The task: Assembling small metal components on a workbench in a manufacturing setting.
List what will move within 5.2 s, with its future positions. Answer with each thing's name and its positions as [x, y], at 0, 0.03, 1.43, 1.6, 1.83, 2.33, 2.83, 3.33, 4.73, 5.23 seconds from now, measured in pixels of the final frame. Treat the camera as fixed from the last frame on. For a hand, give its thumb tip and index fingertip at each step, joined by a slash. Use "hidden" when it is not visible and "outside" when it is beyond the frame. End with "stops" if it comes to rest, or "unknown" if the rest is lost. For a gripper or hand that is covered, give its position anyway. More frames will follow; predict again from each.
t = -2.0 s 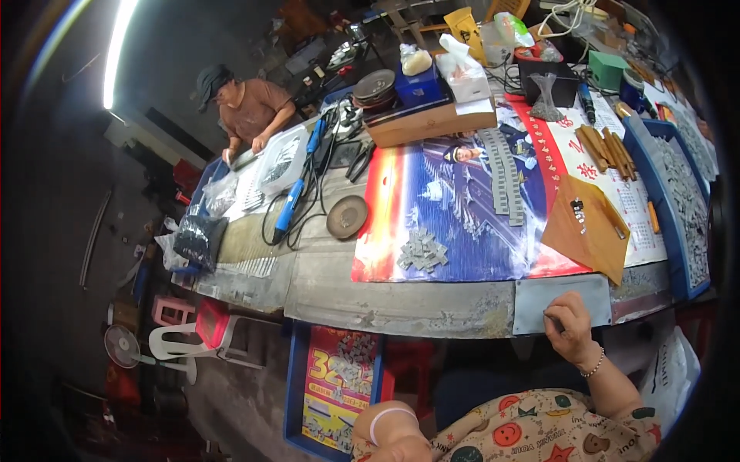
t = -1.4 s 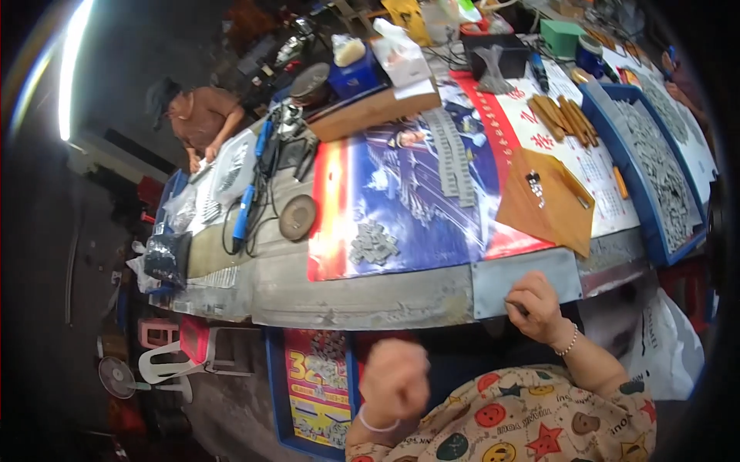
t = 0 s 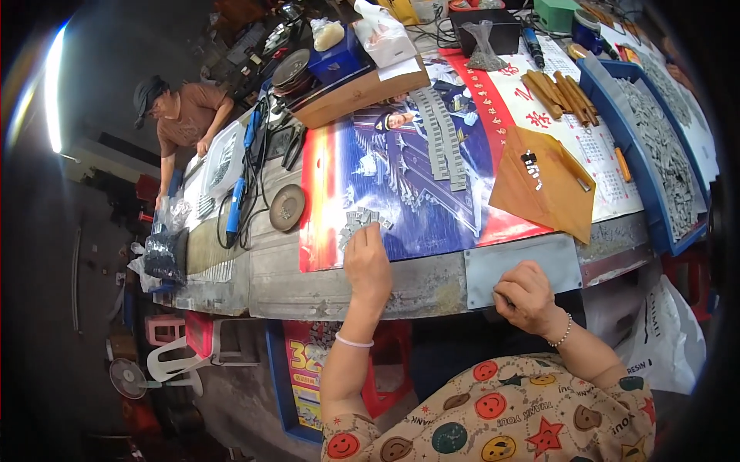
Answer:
small gray rectangular metal plate: hidden hidden [484, 319] [483, 315] [485, 315] [487, 314] [501, 308] [481, 302] [517, 319] [497, 320]
left hand: [379, 240]/[380, 232] [378, 241]/[380, 232] [481, 315]/[478, 295] [481, 313]/[479, 296] [477, 311]/[476, 302] [475, 316]/[477, 307] [490, 310]/[493, 295] [476, 312]/[476, 297] [512, 318]/[513, 309] [491, 320]/[492, 310]
right hand: [502, 292]/[503, 290] [502, 292]/[503, 290] [492, 331]/[489, 308] [496, 323]/[493, 305] [497, 321]/[494, 309] [496, 317]/[492, 308] [506, 312]/[501, 298] [495, 300]/[494, 290] [572, 248]/[574, 241] [541, 194]/[541, 185]

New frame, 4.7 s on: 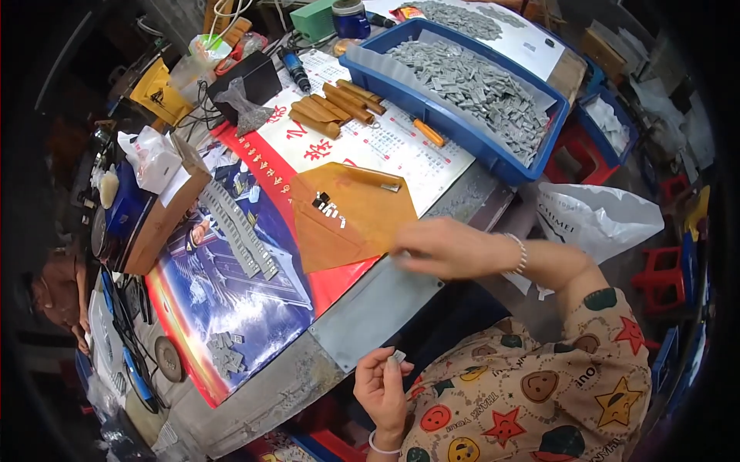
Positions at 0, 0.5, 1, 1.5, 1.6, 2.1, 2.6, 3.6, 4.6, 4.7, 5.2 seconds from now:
small gray rectangular metal plate: [398, 357] [381, 368] [390, 364] [394, 365] [399, 364] [377, 341] [376, 352] [382, 354] [375, 355] stops
tiny shiny metal insert: hidden hidden hidden hidden [326, 204] [364, 316] [364, 341] [376, 345] [377, 353] [377, 353] hidden
left hand: [391, 360]/[388, 350] [375, 372]/[370, 362] [382, 367]/[380, 359] [390, 369]/[387, 358] [391, 366]/[389, 358] [369, 344]/[369, 333] [365, 349]/[368, 344] [372, 351]/[374, 347] [374, 361]/[354, 348] [375, 360]/[354, 348] [375, 365]/[355, 360]
right hand: [406, 266]/[405, 256] [355, 224]/[350, 216] [352, 222]/[350, 216] [344, 218]/[343, 211] [345, 216]/[343, 208] [364, 314]/[371, 315] [366, 334]/[371, 337] [376, 338]/[380, 341] [384, 349]/[386, 347] [385, 350]/[387, 346] [381, 352]/[381, 345]

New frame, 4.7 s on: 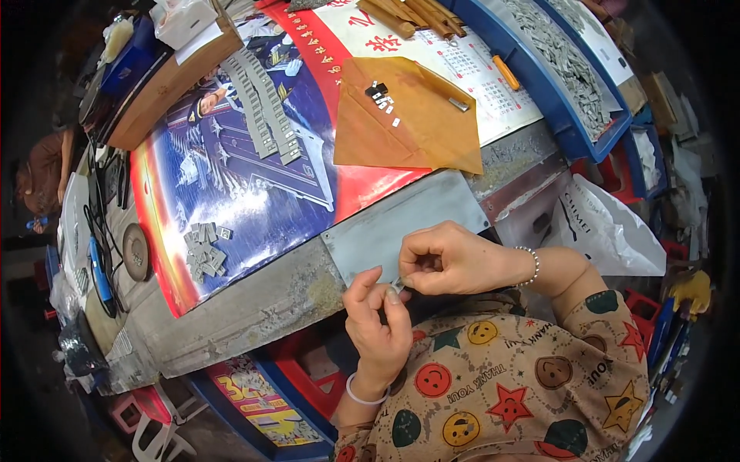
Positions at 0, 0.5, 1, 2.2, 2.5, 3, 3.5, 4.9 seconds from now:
small gray rectangular metal plate: [398, 286] [392, 288] [397, 294] [388, 301] [385, 308] [389, 310] [380, 309] [377, 315]
left hand: [393, 292]/[373, 271] [392, 298]/[373, 286] [397, 300]/[380, 279] [391, 298]/[375, 273] [392, 303]/[373, 276] [396, 313]/[379, 286] [386, 306]/[369, 280] [386, 310]/[373, 284]
right hand: [412, 282]/[414, 278] [408, 284]/[409, 274] [411, 291]/[406, 286] [424, 292]/[412, 275] [420, 304]/[405, 289] [414, 303]/[405, 299] [405, 296]/[397, 294] [407, 306]/[396, 297]

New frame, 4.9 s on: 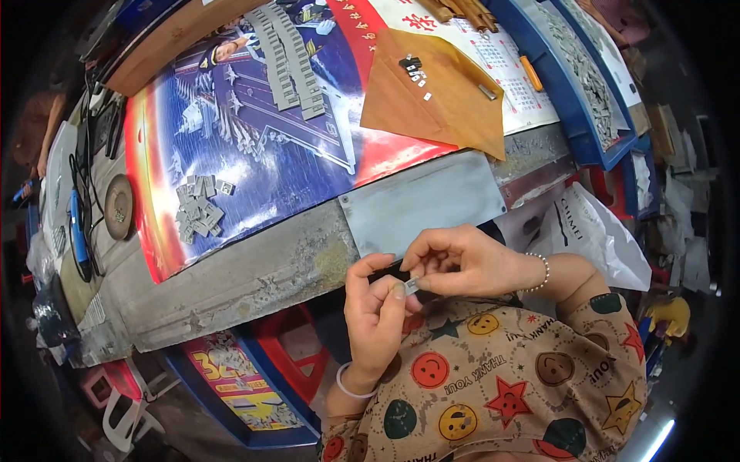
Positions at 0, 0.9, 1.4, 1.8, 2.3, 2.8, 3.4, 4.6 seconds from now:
small gray rectangular metal plate: [410, 286] [304, 148] [273, 123] [266, 114] [289, 117] stops
left hand: [399, 287]/[386, 258] outside/[174, 434] unknown
right hand: [424, 284]/[412, 274] [337, 146]/[335, 132] [302, 124]/[300, 111] [394, 172]/[381, 156] [462, 209]/[463, 199] [454, 214]/[457, 203] [461, 201]/[462, 196] [443, 208]/[454, 213]

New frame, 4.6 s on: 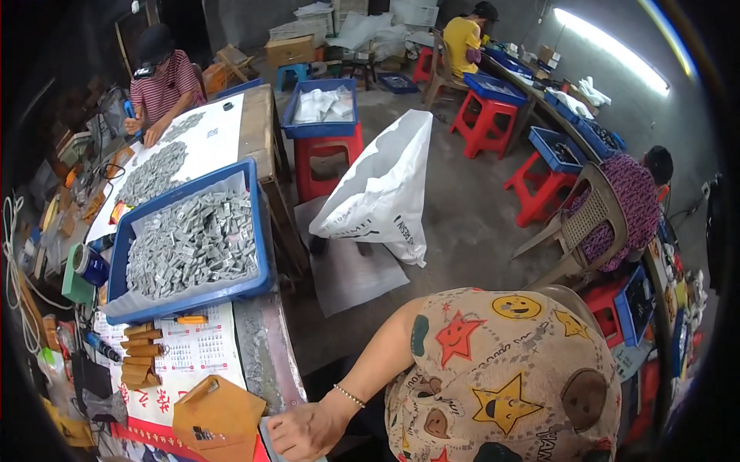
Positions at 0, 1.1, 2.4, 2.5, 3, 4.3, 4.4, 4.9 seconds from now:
tiny shiny metal insert: [221, 439] [221, 439] [221, 439] [221, 439] [220, 436] outside outside outside
left hand: [246, 437]/[233, 426] outside outside outside outside outside outside outside
right hand: outside/[305, 452] outside outside outside [223, 430]/[221, 422] outside outside outside

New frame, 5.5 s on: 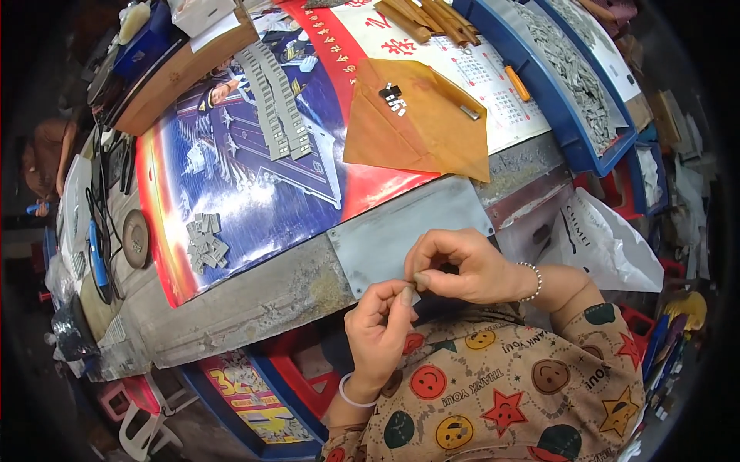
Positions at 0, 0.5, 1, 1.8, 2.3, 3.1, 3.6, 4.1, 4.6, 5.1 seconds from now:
left hand: [405, 292]/[407, 287] [412, 293]/[410, 286] [407, 294]/[408, 291] [403, 300]/[388, 274] [406, 301]/[388, 272] [403, 301]/[383, 276] [408, 305]/[389, 290] [414, 310]/[394, 287] [411, 307]/[394, 282] [411, 308]/[395, 277]
right hand: [421, 279]/[421, 276] [432, 286]/[426, 275] [426, 279]/[422, 272] [429, 290]/[432, 286] [431, 292]/[433, 284] [423, 294]/[425, 283] [412, 292]/[415, 284] [418, 298]/[419, 295] [421, 292]/[414, 293] [435, 312]/[422, 299]

